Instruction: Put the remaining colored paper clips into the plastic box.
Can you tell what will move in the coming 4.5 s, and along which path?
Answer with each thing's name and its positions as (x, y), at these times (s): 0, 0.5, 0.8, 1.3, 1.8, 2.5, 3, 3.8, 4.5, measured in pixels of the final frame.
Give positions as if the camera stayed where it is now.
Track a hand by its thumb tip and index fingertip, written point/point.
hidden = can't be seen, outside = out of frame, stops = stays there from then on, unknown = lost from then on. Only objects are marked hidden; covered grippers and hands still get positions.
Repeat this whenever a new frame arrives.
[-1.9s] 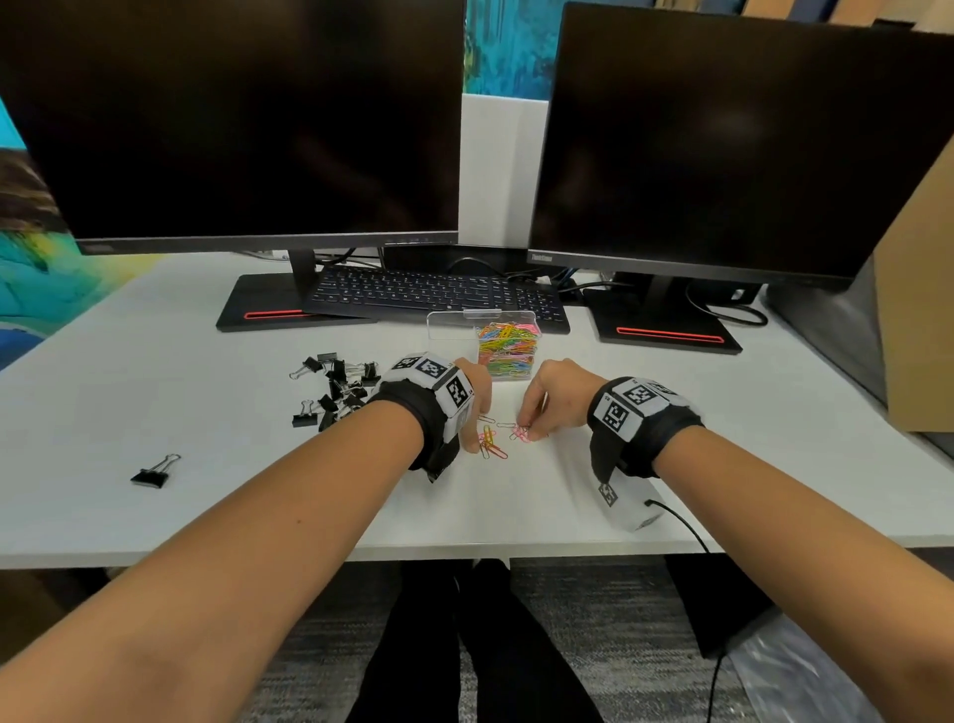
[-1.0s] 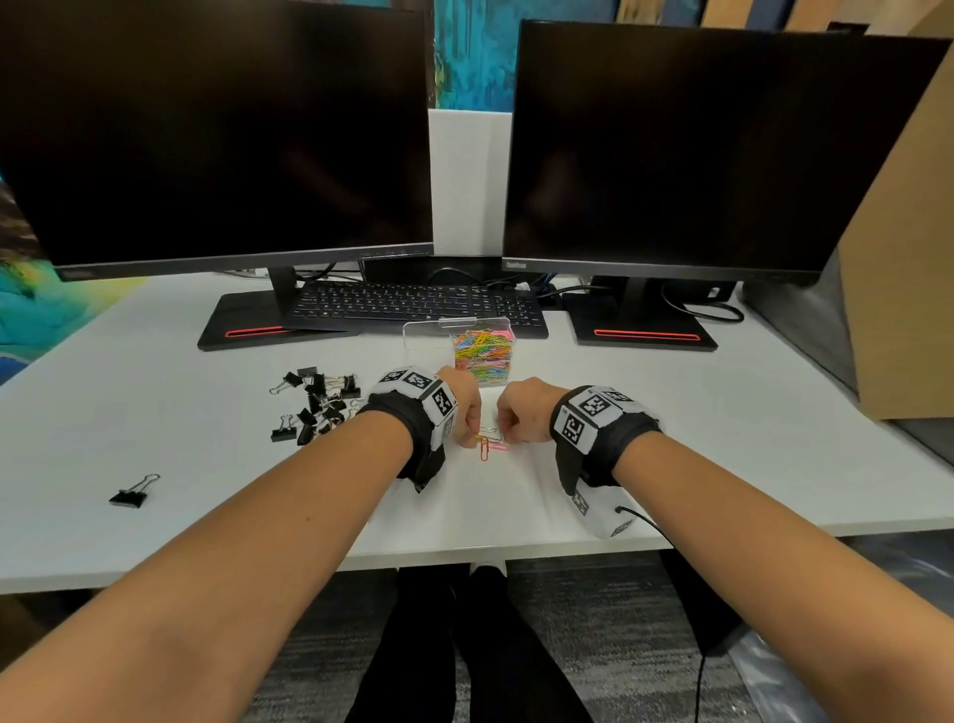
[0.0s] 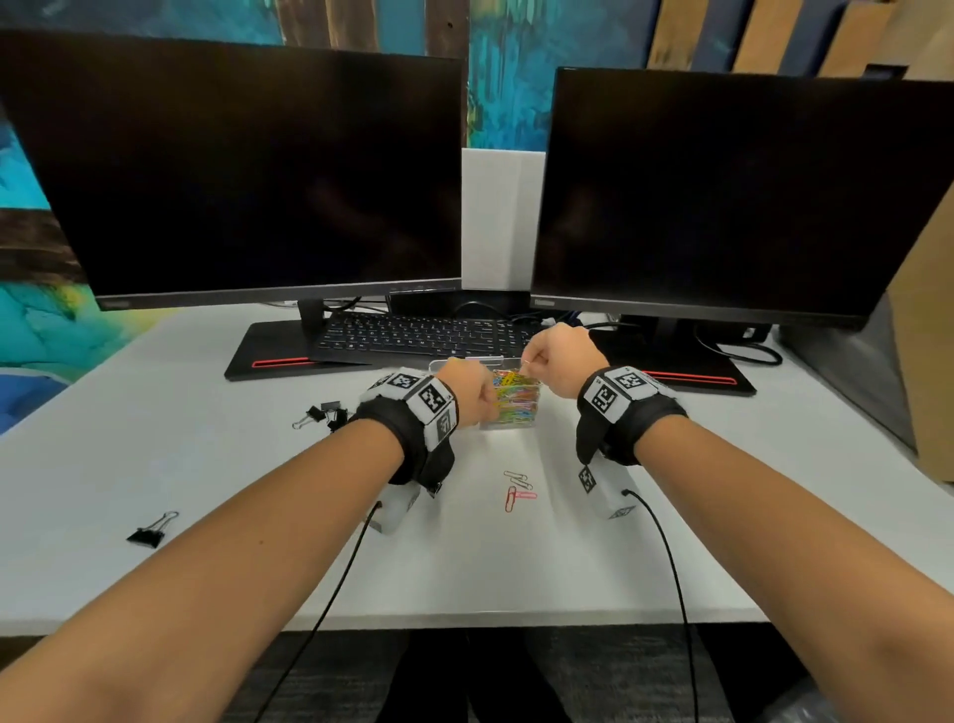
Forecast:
left hand: (494, 406)/(490, 405) (502, 367)/(497, 361) (504, 363)/(503, 351) (497, 412)/(497, 407) (513, 493)/(499, 481) (503, 490)/(499, 484) (500, 448)/(506, 443) (493, 361)/(495, 359) (461, 349)/(463, 341)
right hand: (523, 369)/(522, 372) (541, 369)/(536, 369) (520, 441)/(513, 431) (513, 487)/(506, 472) (526, 483)/(522, 475) (526, 502)/(532, 492) (533, 481)/(547, 473) (529, 442)/(542, 453) (496, 365)/(508, 342)

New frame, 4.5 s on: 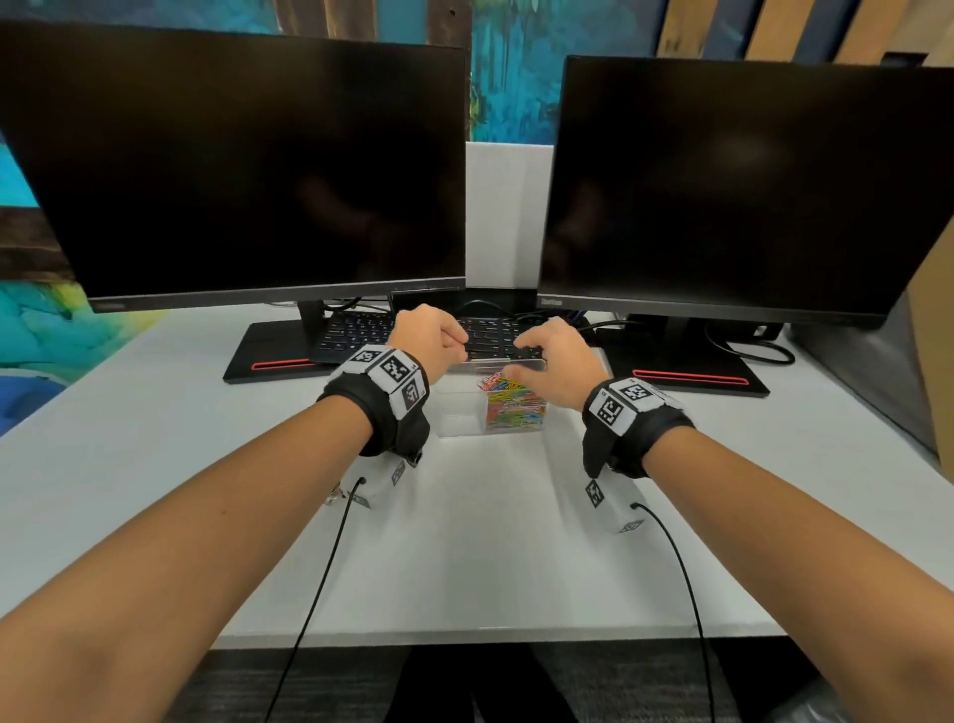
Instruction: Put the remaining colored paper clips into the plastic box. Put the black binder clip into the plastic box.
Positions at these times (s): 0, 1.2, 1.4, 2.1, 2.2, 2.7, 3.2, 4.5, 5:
clear plastic box: (492, 401) (495, 451) (498, 452) (505, 457) (514, 458) (507, 460) (463, 497) stops
pile of black binder clips: (328, 454) (328, 454) (328, 454) (328, 454) (328, 454) (328, 454) (328, 454) (354, 471) (341, 457)
left hand: (466, 352)/(468, 344) (464, 475)/(458, 450) (457, 472)/(458, 464) (521, 396)/(532, 385) (529, 402)/(539, 392) (491, 388)/(502, 377) (336, 444)/(296, 442) (344, 475)/(334, 453) (327, 452)/(312, 417)
right hand: (502, 369)/(514, 344) (511, 453)/(506, 394) (512, 455)/(509, 394) (531, 454)/(540, 364) (541, 453)/(555, 358) (529, 458)/(528, 381) (457, 404)/(455, 367) (386, 479)/(408, 454) (361, 448)/(363, 426)

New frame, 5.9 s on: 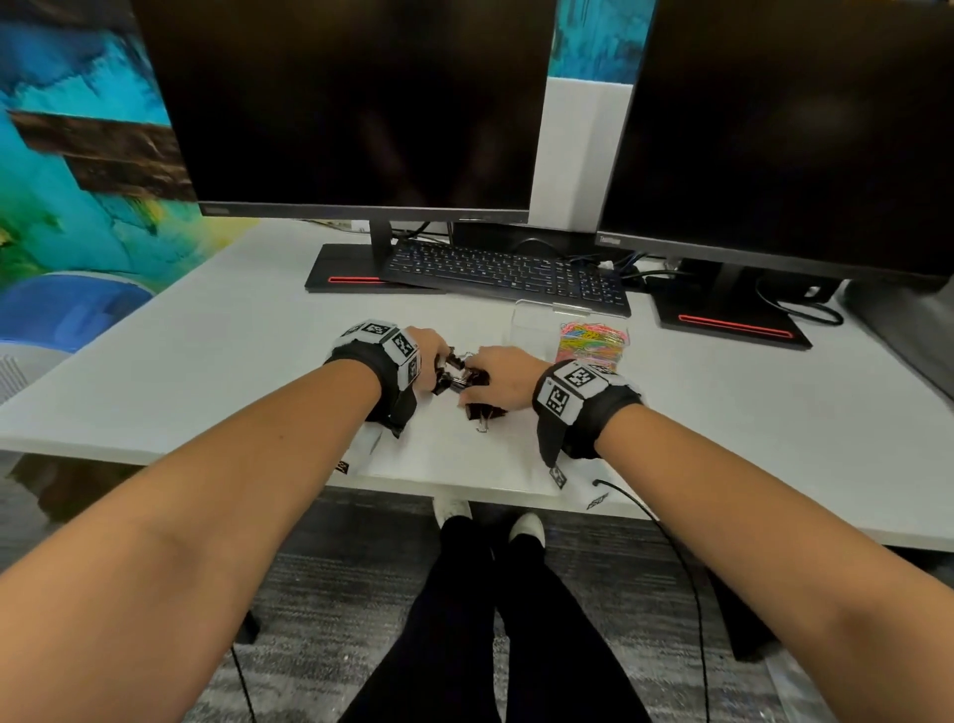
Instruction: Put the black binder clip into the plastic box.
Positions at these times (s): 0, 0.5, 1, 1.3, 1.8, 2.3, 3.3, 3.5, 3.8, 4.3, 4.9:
black binder clip: (480, 411) (484, 407) (536, 291) (520, 355) hidden hidden hidden hidden hidden hidden hidden
black binder clip: hidden hidden hidden hidden (506, 397) (515, 356) hidden hidden hidden hidden hidden
black binder clip: hidden hidden hidden hidden (446, 375) (448, 349) (525, 357) (542, 359) hidden hidden hidden
left hand: (433, 380)/(437, 361) (445, 389)/(407, 376) (443, 391)/(406, 372) (443, 388)/(407, 367) (443, 380)/(430, 367) (441, 355)/(436, 345) (550, 312)/(548, 298) (548, 306)/(535, 294) (498, 329)/(487, 329) (493, 428)/(491, 394) (494, 402)/(495, 380)
right hand: (459, 393)/(476, 381) (484, 417)/(486, 395) (537, 292)/(532, 290) (537, 302)/(525, 305) (509, 401)/(506, 391) (516, 355)/(532, 362) (553, 401)/(567, 405) (550, 399)/(563, 404) (520, 401)/(517, 380) (525, 406)/(531, 397) (553, 315)/(537, 307)

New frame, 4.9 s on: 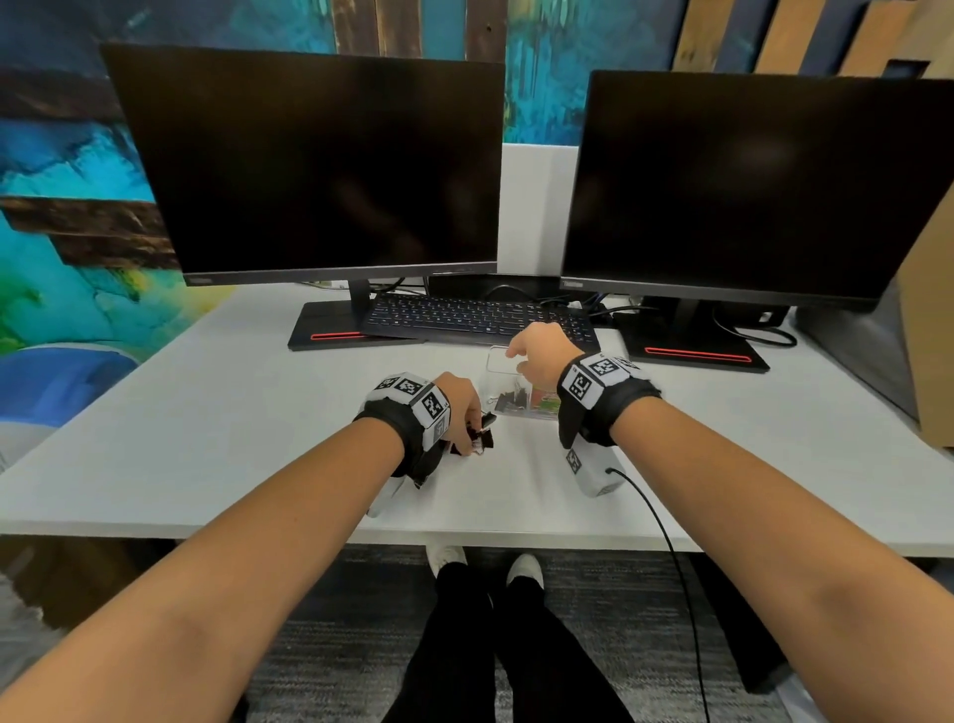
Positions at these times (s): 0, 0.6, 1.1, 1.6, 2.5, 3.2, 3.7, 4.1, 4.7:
black binder clip: (474, 437) (438, 403) (465, 353) (514, 353) hidden hidden hidden hidden hidden
black binder clip: hidden (472, 420) (477, 426) (488, 405) (508, 369) hidden hidden hidden hidden
black binder clip: hidden hidden hidden hidden (437, 448) (437, 429) (438, 423) (439, 418) (466, 358)
black binder clip: hidden hidden hidden hidden (486, 419) (482, 427) (490, 432) (496, 436) (500, 437)
left hand: (475, 446)/(475, 423) (439, 411)/(437, 400) (463, 355)/(460, 349) (511, 362)/(508, 346) (436, 376)/(434, 362) (445, 454)/(442, 427) (439, 439)/(453, 428) (446, 433)/(453, 424) (477, 364)/(481, 353)
right hand: (524, 358)/(510, 352) (472, 444)/(476, 418) (481, 444)/(468, 423) (493, 434)/(498, 437) (515, 348)/(504, 343) (473, 447)/(467, 433) (472, 439)/(484, 437) (493, 446)/(485, 433) (496, 451)/(493, 439)

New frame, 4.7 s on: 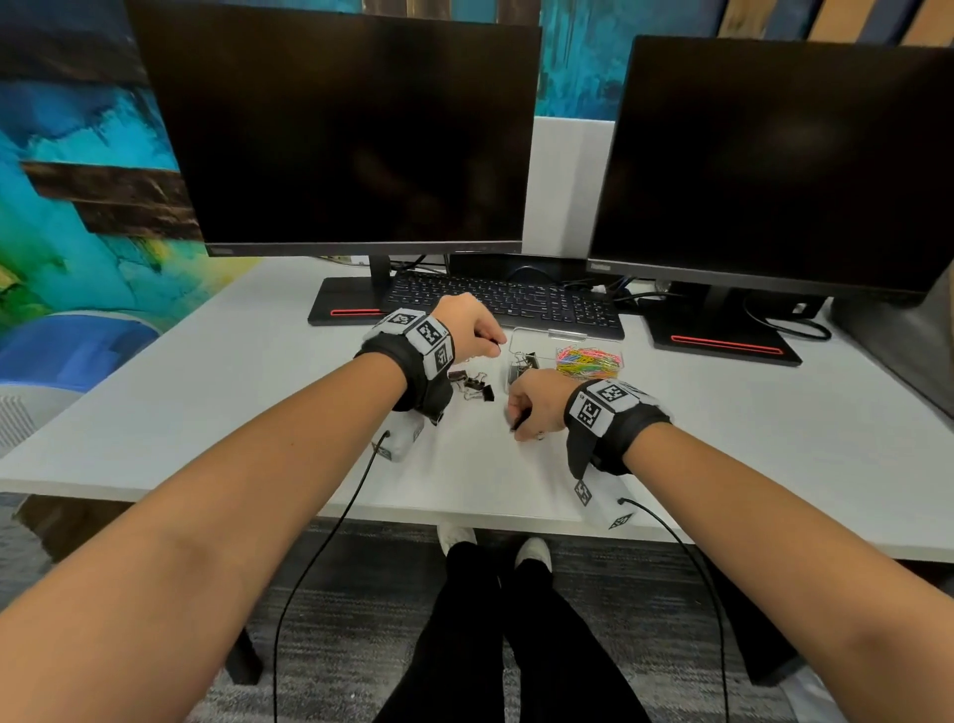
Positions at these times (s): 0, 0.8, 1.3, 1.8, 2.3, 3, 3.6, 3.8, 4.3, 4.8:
clear plastic box: (566, 362) (566, 362) (566, 362) (566, 362) (566, 362) (566, 362) (566, 362) (566, 362) (566, 362) (588, 359)
black binder clip: (520, 420) (531, 379) hidden hidden hidden hidden hidden hidden hidden hidden
black binder clip: hidden hidden (464, 376) (464, 384) (456, 385) (465, 336) (532, 348) (532, 348) (532, 348) hidden
black binder clip: (487, 392) (487, 392) (487, 392) (487, 391) (488, 404) (496, 418) (544, 383) (552, 329) hidden hidden
left hand: (500, 345)/(505, 334) (504, 319)/(512, 310) (465, 396)/(469, 359) (461, 399)/(461, 383) (454, 396)/(446, 391) (472, 343)/(467, 340) (517, 337)/(524, 318) (500, 331)/(515, 324) (518, 339)/(530, 329) (532, 339)/(542, 329)
right hand: (516, 435)/(513, 423) (523, 393)/(519, 385) (527, 327)/(527, 316) (491, 400)/(490, 396) (487, 411)/(482, 395) (499, 431)/(505, 420) (528, 405)/(531, 400) (538, 336)/(535, 337) (585, 314)/(567, 315) (578, 358)/(584, 331)

